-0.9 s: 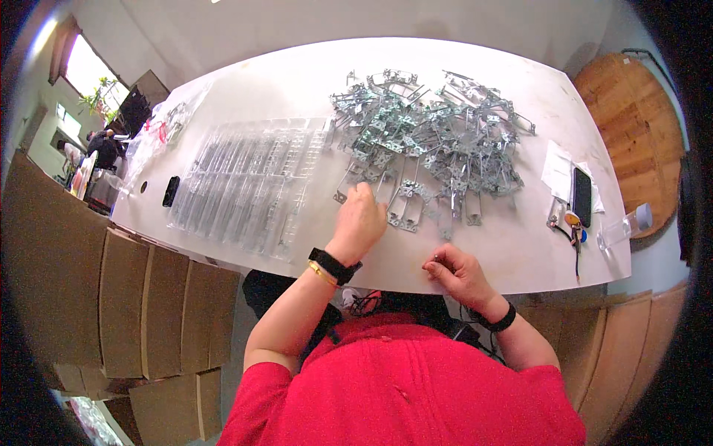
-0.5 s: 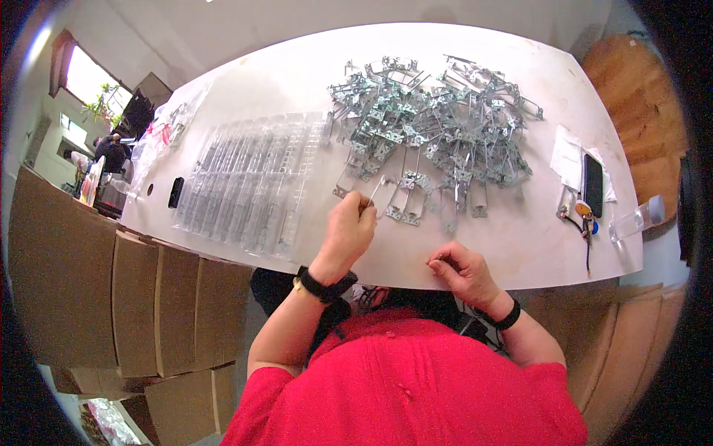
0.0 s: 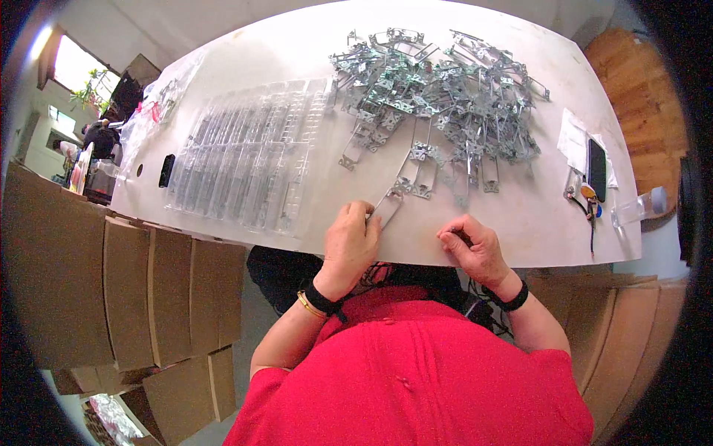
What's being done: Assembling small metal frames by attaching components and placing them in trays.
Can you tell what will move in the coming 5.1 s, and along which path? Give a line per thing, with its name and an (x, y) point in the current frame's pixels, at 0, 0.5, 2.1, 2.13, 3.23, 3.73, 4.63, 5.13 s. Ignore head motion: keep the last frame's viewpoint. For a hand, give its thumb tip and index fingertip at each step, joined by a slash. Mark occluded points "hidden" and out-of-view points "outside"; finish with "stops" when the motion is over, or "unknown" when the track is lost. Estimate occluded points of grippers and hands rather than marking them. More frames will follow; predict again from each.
small rectangular metal frame: (384, 210) (394, 219) (399, 227) stops
left hand: (377, 216)/(366, 204) (386, 206)/(373, 194) (379, 233)/(373, 241) stops
right hand: (443, 238)/(446, 235) (443, 239)/(447, 236) (436, 210)/(438, 206) (436, 210)/(438, 206) (434, 211)/(432, 205) (431, 213)/(432, 209) stops

